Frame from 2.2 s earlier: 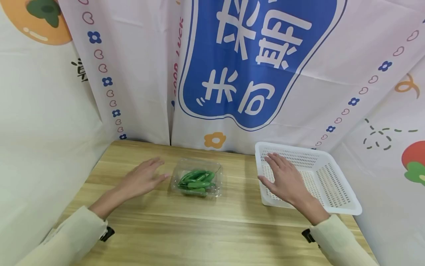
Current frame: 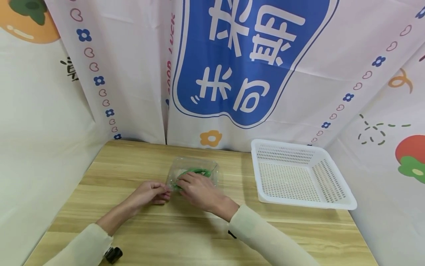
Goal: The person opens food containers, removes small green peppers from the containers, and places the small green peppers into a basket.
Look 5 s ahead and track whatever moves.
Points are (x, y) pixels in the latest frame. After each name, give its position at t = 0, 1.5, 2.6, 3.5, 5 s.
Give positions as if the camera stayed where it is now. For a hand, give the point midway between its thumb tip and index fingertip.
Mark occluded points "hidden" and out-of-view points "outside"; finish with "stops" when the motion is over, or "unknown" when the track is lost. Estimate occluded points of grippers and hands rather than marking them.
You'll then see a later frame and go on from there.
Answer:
left hand: (164, 190) (165, 191) (166, 191) (162, 190) (182, 169)
right hand: (172, 187) (167, 184) (167, 185) (175, 182) (214, 183)

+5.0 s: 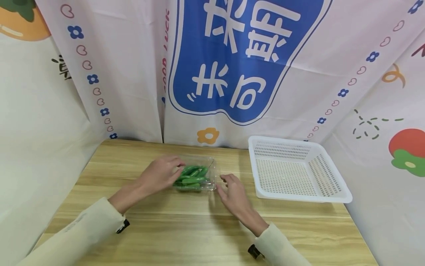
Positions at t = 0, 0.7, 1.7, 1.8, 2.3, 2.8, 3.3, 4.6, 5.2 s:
left hand: (179, 168) (202, 181) (208, 186) (207, 187) (205, 186) (206, 186) (204, 185) (205, 183) (196, 180)
right hand: (212, 181) (210, 190) (207, 189) stops

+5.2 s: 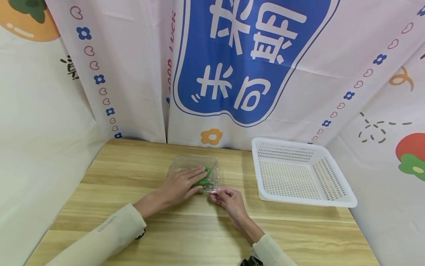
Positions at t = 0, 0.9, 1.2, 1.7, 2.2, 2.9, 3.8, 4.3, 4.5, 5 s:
left hand: (199, 181) (186, 166) (184, 156) (174, 141) (173, 140) (173, 142) (176, 150) (178, 154) (178, 157) (173, 158)
right hand: (210, 192) (211, 193) (211, 192) (211, 193) (212, 195) (211, 198) (210, 200) (211, 201) stops

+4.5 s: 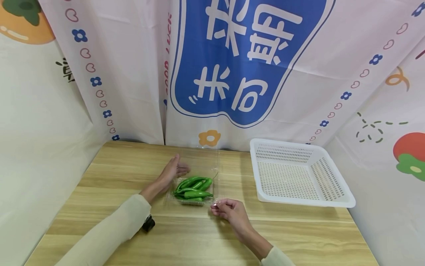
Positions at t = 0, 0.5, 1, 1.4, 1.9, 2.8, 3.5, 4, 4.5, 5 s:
small green pepper: (197, 194) (197, 194) (197, 194) (197, 194) (197, 194) (197, 194) (196, 194) (195, 192) (194, 190) (198, 182)
left hand: (176, 159) (171, 159) (168, 164) (169, 168) (168, 171) (170, 174) unknown
right hand: (209, 203) (211, 204) (219, 197) (209, 192) (201, 189) (194, 194) (193, 194) (195, 192) (194, 189) (197, 184)

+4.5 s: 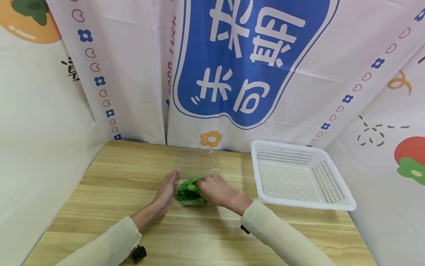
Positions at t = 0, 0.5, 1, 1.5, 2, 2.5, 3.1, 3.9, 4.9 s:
small green pepper: (197, 189) (201, 182) (205, 173) (219, 158) (238, 147) (257, 145) (268, 152) (269, 163) (263, 171)
right hand: (195, 189) (198, 184) (198, 177) (211, 163) (230, 152) (249, 146) (261, 154) (261, 159) (256, 167)

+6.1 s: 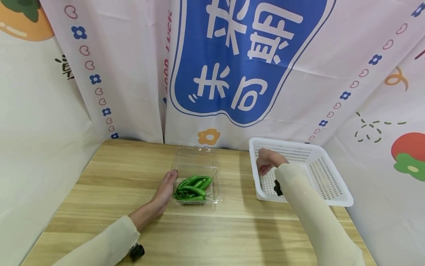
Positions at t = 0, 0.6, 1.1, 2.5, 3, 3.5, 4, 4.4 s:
right hand: (251, 167) (253, 158) (253, 155) (207, 170) (197, 182) (193, 190) stops

